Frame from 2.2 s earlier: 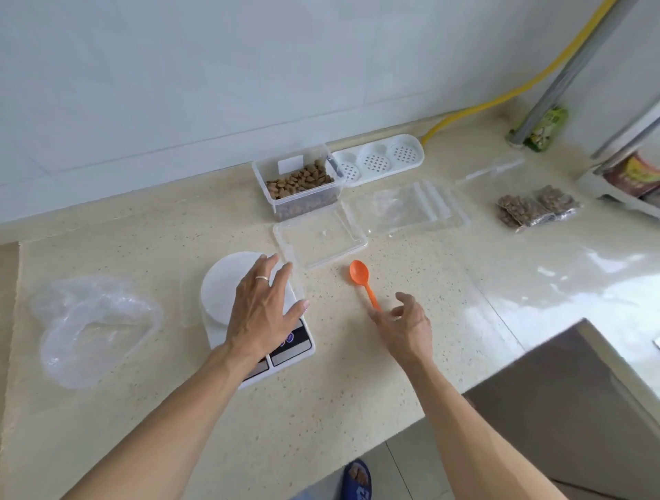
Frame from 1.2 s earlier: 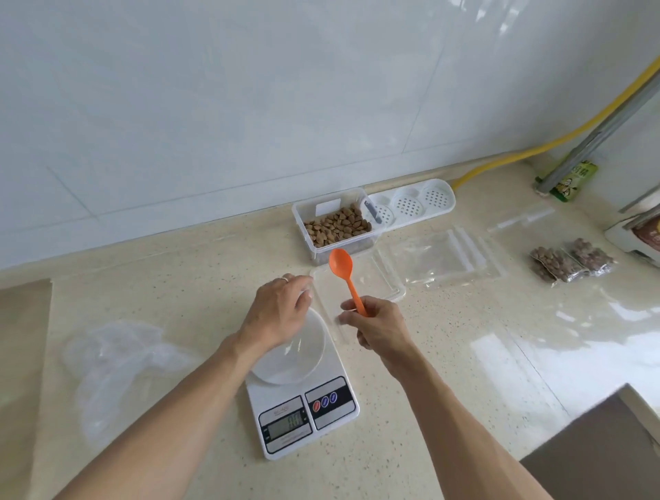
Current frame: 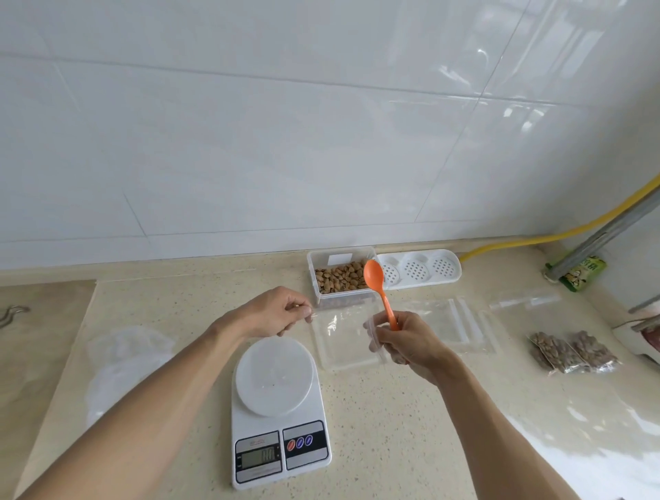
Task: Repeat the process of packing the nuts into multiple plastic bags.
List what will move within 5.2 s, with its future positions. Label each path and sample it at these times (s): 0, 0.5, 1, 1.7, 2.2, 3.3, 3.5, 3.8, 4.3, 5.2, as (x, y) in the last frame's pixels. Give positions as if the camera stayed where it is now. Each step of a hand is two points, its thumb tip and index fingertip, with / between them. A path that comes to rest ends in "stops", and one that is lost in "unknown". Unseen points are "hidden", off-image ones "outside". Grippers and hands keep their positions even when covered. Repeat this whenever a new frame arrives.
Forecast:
orange plastic spoon: (386, 303) (373, 284) (358, 272) (357, 277) (368, 279) (353, 242) (350, 247) (372, 258) (354, 280) (354, 244)
clear zip bag: (322, 350) (311, 326) (297, 302) (273, 300) (268, 286) (310, 274) (306, 276) (298, 281) (296, 287) (309, 276)
left hand: (308, 308)/(308, 323) (336, 333)/(325, 282) (322, 310)/(314, 264) (323, 299)/(304, 259) (320, 288)/(306, 246) (330, 279)/(313, 243) (326, 280)/(305, 244) (320, 285)/(300, 251) (322, 292)/(301, 250) (325, 280)/(310, 245)
right hand: (377, 339)/(369, 336) (357, 309)/(355, 303) (367, 286)/(360, 294) (373, 276)/(368, 275) (387, 280)/(386, 275) (373, 239)/(366, 236) (373, 242)/(367, 239) (389, 254)/(383, 251) (372, 280)/(365, 276) (375, 242)/(365, 241)

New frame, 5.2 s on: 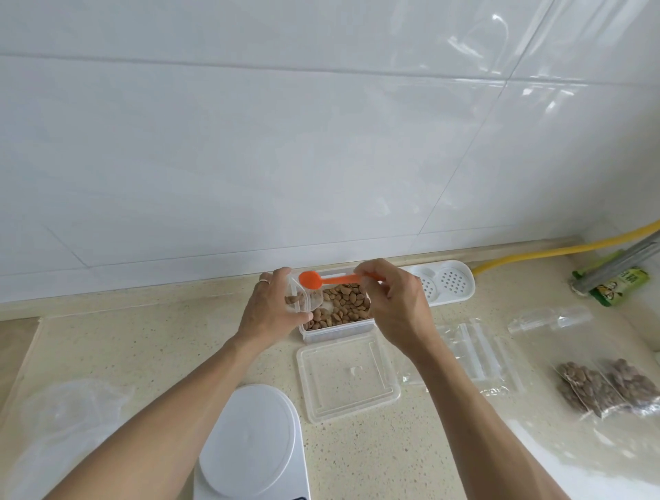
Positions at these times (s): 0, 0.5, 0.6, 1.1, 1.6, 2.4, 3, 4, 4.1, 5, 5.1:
orange plastic spoon: (341, 279) (365, 309) (358, 313) (364, 310) (332, 287) (353, 302) (355, 302) (429, 309) (462, 344) (411, 498) (411, 498)
clear zip bag: (295, 300) (285, 307) (285, 309) (282, 307) (300, 301) (291, 311) (284, 308) (337, 318) (348, 344) (383, 439) (393, 448)
left hand: (311, 314)/(292, 270) (309, 324)/(289, 274) (308, 325)/(289, 273) (306, 321)/(286, 271) (320, 312)/(302, 279) (311, 327)/(287, 272) (305, 322)/(277, 272) (362, 353)/(328, 293) (373, 380)/(343, 310) outside/(402, 393) outside/(406, 391)
right hand: (368, 276)/(356, 276) (384, 305)/(374, 305) (378, 309)/(367, 308) (389, 312)/(383, 305) (357, 280)/(345, 284) (369, 302)/(359, 301) (380, 310)/(374, 302) (473, 338)/(458, 325) (499, 383)/(495, 365) (476, 486)/outside (458, 459)/(431, 471)

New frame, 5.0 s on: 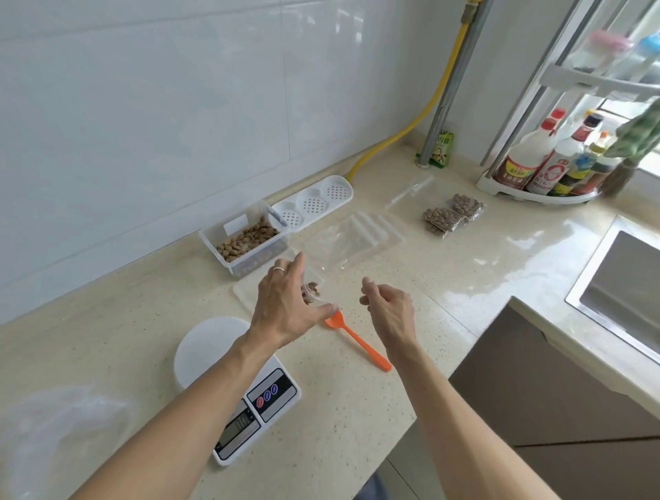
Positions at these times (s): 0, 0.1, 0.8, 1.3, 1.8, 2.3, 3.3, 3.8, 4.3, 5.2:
clear zip bag: (309, 292) (316, 290) (277, 310) (219, 346) (213, 342) (213, 342) (227, 342) (234, 321) (237, 290) (284, 277)
left hand: (341, 306)/(304, 249) (346, 305)/(304, 244) (265, 295)/(269, 302) (199, 325)/(203, 320) (189, 350)/(176, 327) (191, 392)/(167, 361) (251, 301)/(245, 283) (228, 251)/(224, 270) (215, 241)/(217, 258) (270, 219)/(272, 234)
right hand: (366, 275)/(360, 301) (343, 257)/(336, 279) (306, 253)/(304, 245) (283, 307)/(279, 306) (258, 298)/(268, 279) (215, 333)/(221, 297) (289, 316)/(305, 304) (264, 278)/(267, 280) (264, 252)/(271, 265) (309, 230)/(313, 244)

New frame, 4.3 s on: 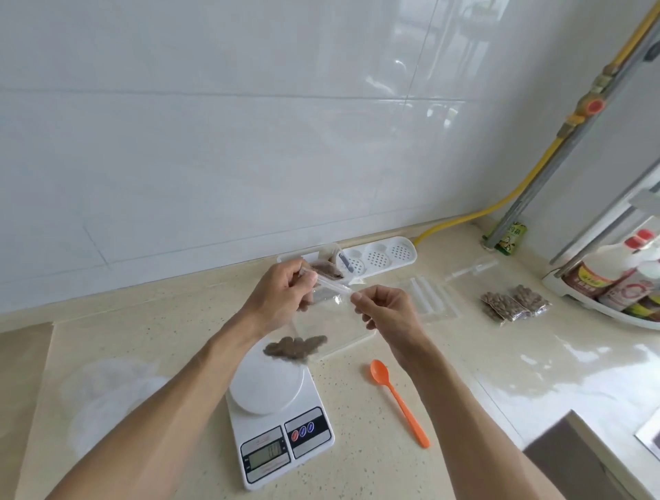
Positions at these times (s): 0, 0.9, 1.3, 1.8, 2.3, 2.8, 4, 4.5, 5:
clear zip bag: (311, 321) (357, 321) (406, 297) (492, 279) (489, 291) stops
clear zip bag: hidden hidden hidden hidden hidden (433, 300) (420, 283) (323, 318) (259, 368)
left hand: (313, 274)/(312, 289) (364, 268)/(363, 281) (416, 256)/(419, 266) (473, 249)/(472, 255) (473, 266)/(468, 268) (438, 279)/(427, 265) (413, 265)/(414, 266) (287, 321)/(294, 308) (237, 348)/(237, 333)
right hand: (349, 295)/(353, 308) (396, 286)/(395, 300) (436, 272)/(429, 284) (510, 287)/(520, 293) (513, 295)/(530, 298) (468, 279)/(470, 279) (428, 272)/(429, 272) (352, 309)/(352, 316) (310, 354)/(312, 363)

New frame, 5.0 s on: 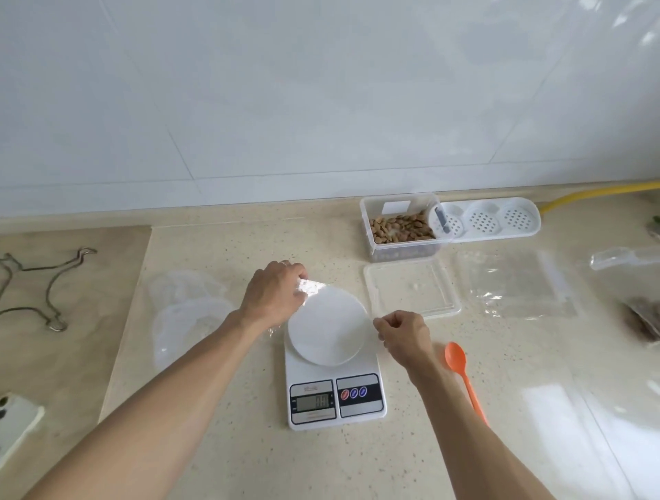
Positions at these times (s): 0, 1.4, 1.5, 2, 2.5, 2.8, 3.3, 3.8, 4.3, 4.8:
orange plastic spoon: (468, 386) (468, 386) (468, 386) (468, 386) (469, 393) (453, 373) (399, 302) (401, 261) (440, 239) (443, 223)
clear zip bag: (320, 318) (314, 321) (314, 321) (314, 321) (314, 321) (314, 321) (314, 321) (362, 298) (376, 292) (382, 265)
left hand: (301, 291)/(303, 275) (308, 427)/(282, 382) (309, 426)/(283, 381) (349, 420)/(329, 370) (426, 422)/(416, 369) (395, 388)/(385, 339) (337, 305)/(327, 273) (378, 251)/(383, 264) (362, 240)/(365, 260) (397, 247)/(377, 236)
right hand: (377, 317)/(378, 328) (359, 423)/(360, 386) (359, 425)/(360, 386) (410, 416)/(419, 395) (479, 415)/(480, 412) (470, 394)/(465, 392) (385, 324)/(387, 323) (387, 285)/(389, 283) (427, 274)/(420, 272) (425, 256)/(423, 252)

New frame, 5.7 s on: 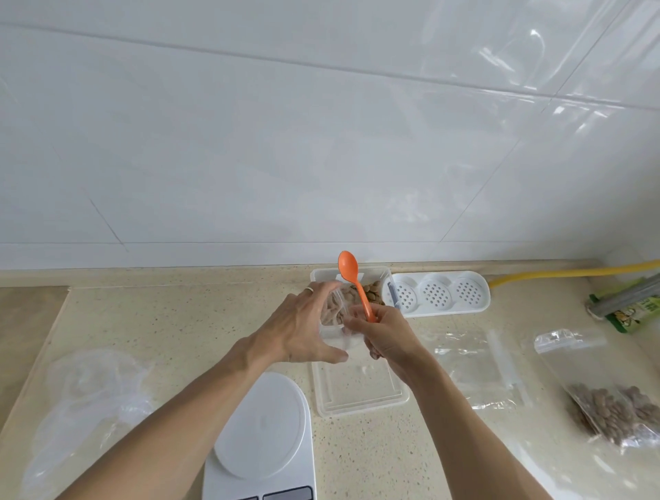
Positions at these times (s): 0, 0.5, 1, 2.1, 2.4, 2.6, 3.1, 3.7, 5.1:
orange plastic spoon: (362, 295) (367, 290) (379, 295) (375, 308) (389, 301) (387, 291) (374, 278) (393, 296) (383, 275)
clear zip bag: (324, 320) (332, 322) (315, 312) (281, 310) (283, 300) (293, 298) (319, 294) (300, 299) (317, 296)
left hand: (348, 356)/(345, 281) (358, 365)/(352, 289) (337, 340)/(332, 281) (327, 328)/(313, 267) (327, 320)/(316, 264) (335, 318)/(328, 263) (343, 311)/(326, 259) (321, 318)/(305, 263) (333, 313)/(322, 258)
right hand: (346, 322)/(345, 320) (342, 306)/(351, 323) (391, 315)/(375, 320) (400, 307)/(397, 303) (418, 303)/(415, 298) (416, 288)/(413, 284) (394, 271)/(390, 272) (412, 294)/(406, 292) (406, 273)/(400, 271)

